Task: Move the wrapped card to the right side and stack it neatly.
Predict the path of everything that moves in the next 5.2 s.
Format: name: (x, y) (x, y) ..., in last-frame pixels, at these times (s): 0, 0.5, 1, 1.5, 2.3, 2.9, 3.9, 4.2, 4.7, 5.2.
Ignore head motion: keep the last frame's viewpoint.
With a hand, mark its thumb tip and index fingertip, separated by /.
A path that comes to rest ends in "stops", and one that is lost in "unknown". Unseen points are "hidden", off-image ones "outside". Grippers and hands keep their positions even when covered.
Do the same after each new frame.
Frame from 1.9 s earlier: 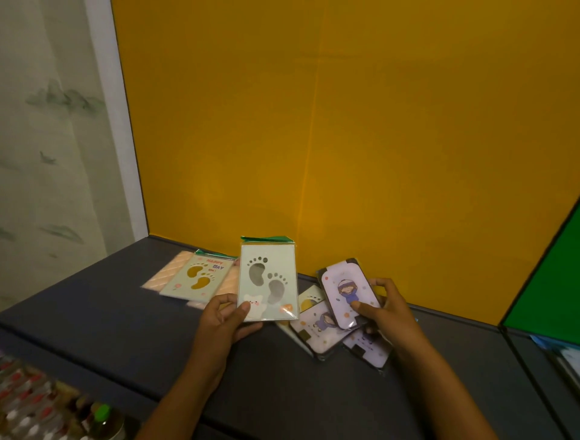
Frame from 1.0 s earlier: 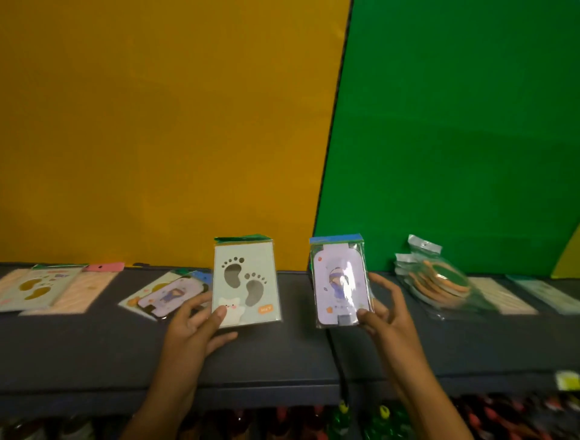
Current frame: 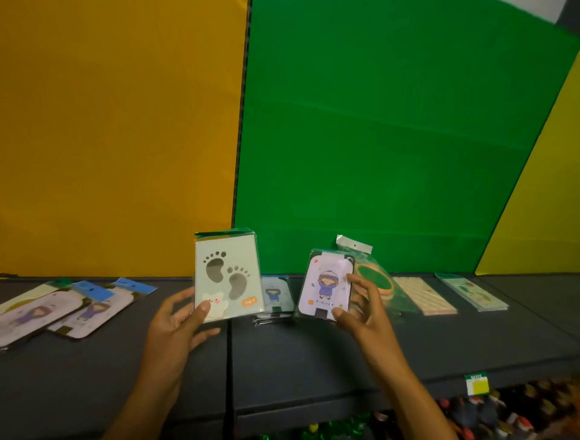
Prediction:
footprint card with white cat: (228, 276) (208, 265) (214, 265) (286, 262) (479, 301) (475, 271) (485, 288) stops
wrapped lilac cartoon card: (326, 285) (279, 285) (274, 291) stops
left hand: (207, 303)/(199, 287) (190, 282)/(180, 270) (197, 283)/(188, 271) (273, 285)/(263, 270) (476, 323)/(460, 306) (476, 281)/(458, 268) (493, 291)/(477, 285) (493, 294)/(478, 285) (481, 291)/(463, 278) (442, 338)/(414, 319)
right hand: (337, 313)/(345, 280) (296, 292)/(287, 279) (285, 296)/(278, 287) (366, 291)/(366, 278) (576, 335)/(569, 321) (545, 292)/(544, 283) (517, 286)/(509, 280) (515, 287)/(505, 280) (513, 284)/(498, 273) (478, 312)/(454, 292)

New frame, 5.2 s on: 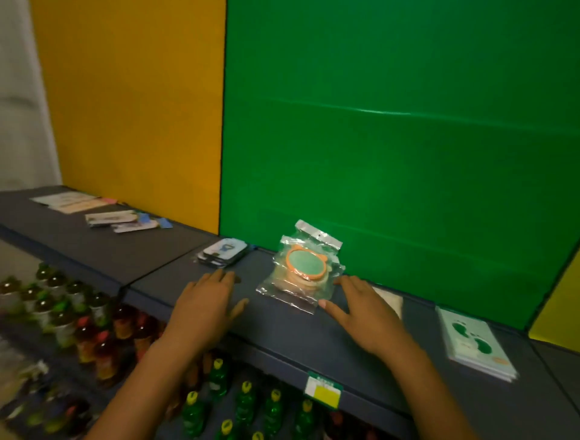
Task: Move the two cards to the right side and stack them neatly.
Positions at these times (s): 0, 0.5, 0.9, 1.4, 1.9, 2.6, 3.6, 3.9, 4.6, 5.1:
wrapped lilac cartoon card: (113, 217) (113, 217) (113, 217) (113, 217) (113, 217) (113, 217) (110, 212) (106, 197) stops
left hand: (251, 295)/(243, 273) (81, 295)/(67, 284) (33, 256)/(19, 247) (9, 237)/(3, 227) (18, 212)/(20, 207) (87, 210)/(92, 203) (107, 210)/(105, 206) (104, 197)/(106, 198) stops
right hand: (320, 298)/(330, 281) (159, 275)/(178, 255) (110, 241)/(128, 226) (77, 224)/(95, 213) (77, 215)/(98, 209) (114, 214)/(133, 211) (135, 205)/(148, 202) (140, 213)/(155, 217) (125, 225)/(144, 213) (136, 217)/(150, 212)

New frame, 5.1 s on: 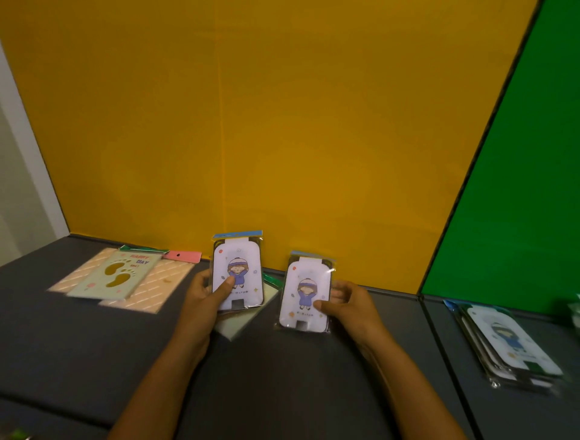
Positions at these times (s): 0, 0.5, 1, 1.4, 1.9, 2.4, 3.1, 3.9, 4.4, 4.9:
wrapped lilac cartoon card: (237, 273) (263, 275) (311, 303) (399, 306) (479, 283) (478, 287) (510, 321) (524, 334) stops
wrapped lilac cartoon card: (306, 293) (344, 304) (443, 322) (515, 324) (532, 313) (514, 333) (528, 347) hidden hidden hidden
left hand: (234, 278)/(227, 270) (254, 296)/(246, 271) (295, 332)/(289, 301) (386, 329)/(371, 289) (477, 306)/(468, 281) (477, 308)/(468, 283) (517, 335)/(500, 310) (501, 337)/(485, 315) (352, 344)/(331, 315) (163, 418)/(153, 383)
right hand: (314, 304)/(324, 285) (355, 317)/(366, 292) (470, 348)/(478, 324) (558, 354)/(563, 324) outside (557, 342)/(550, 328) (559, 338)/(553, 328) (575, 330)/(568, 319) (485, 343)/(481, 313) (327, 393)/(338, 344)

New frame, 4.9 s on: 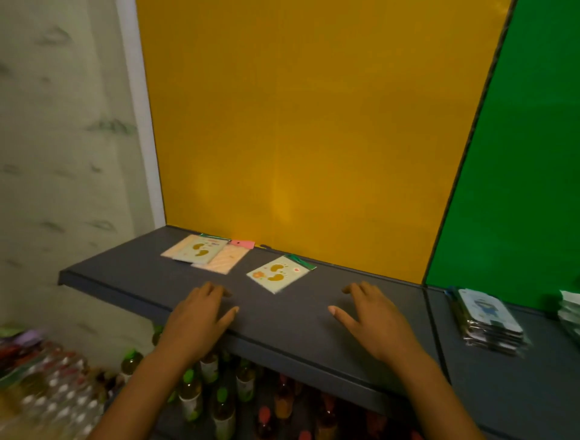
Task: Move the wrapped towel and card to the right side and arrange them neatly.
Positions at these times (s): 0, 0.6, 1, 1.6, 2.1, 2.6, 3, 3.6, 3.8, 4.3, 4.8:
Happy Day footprint card: (200, 249) (200, 249) (200, 249) (201, 248) (183, 242) (173, 235) (171, 234) (171, 234) (171, 235) (191, 240) (245, 255)
peach quilted pack with pink header: (227, 258) (227, 258) (227, 258) (227, 258) (225, 260) (225, 254) (218, 248) (222, 250) (225, 248) (241, 247) (315, 266)
left hand: (240, 304)/(233, 290) (190, 271)/(184, 261) (185, 252)/(176, 243) (193, 253)/(180, 241) (167, 243)/(168, 242) (159, 239)/(157, 237) (158, 238)/(154, 235) (158, 239)/(154, 235) (157, 240)/(153, 236) (174, 245)/(175, 242) (224, 266)/(226, 259)
right hand: (330, 303)/(341, 285) (258, 259)/(268, 246) (242, 251)/(253, 237) (232, 253)/(245, 248) (208, 253)/(234, 241) (206, 261)/(232, 237) (187, 249)/(228, 233) (200, 262)/(238, 237) (214, 253)/(240, 232) (251, 248)/(250, 235) (335, 285)/(337, 262)

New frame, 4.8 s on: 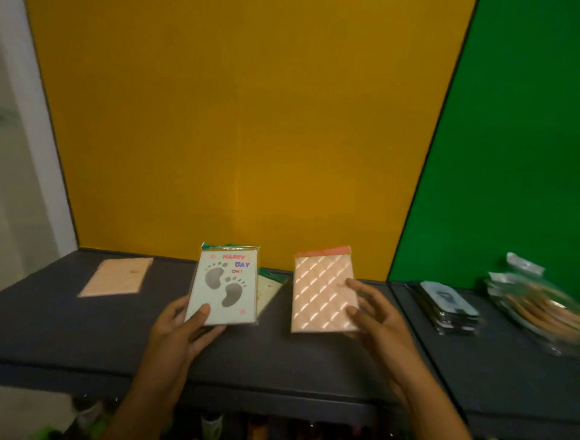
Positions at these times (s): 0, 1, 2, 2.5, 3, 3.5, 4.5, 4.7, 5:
Happy Day footprint card: (225, 285) (503, 306) outside outside outside outside outside outside outside
peach quilted pack with pink header: (324, 291) outside outside outside outside outside stops
left hand: (207, 307)/(204, 295) (497, 326)/(474, 296) outside outside outside outside outside outside outside
right hand: (346, 309)/(345, 283) outside outside outside outside outside outside outside outside

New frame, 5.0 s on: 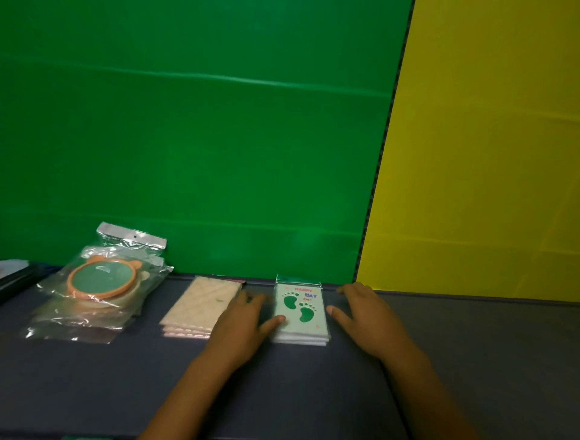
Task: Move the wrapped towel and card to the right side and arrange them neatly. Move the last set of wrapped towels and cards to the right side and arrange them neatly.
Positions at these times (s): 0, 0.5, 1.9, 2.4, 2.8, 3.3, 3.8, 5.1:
left hand: (285, 315)/(272, 293) (94, 335)/(89, 305) outside outside outside outside outside outside
right hand: (327, 302)/(336, 284) (181, 323)/(204, 293) outside outside outside outside outside outside

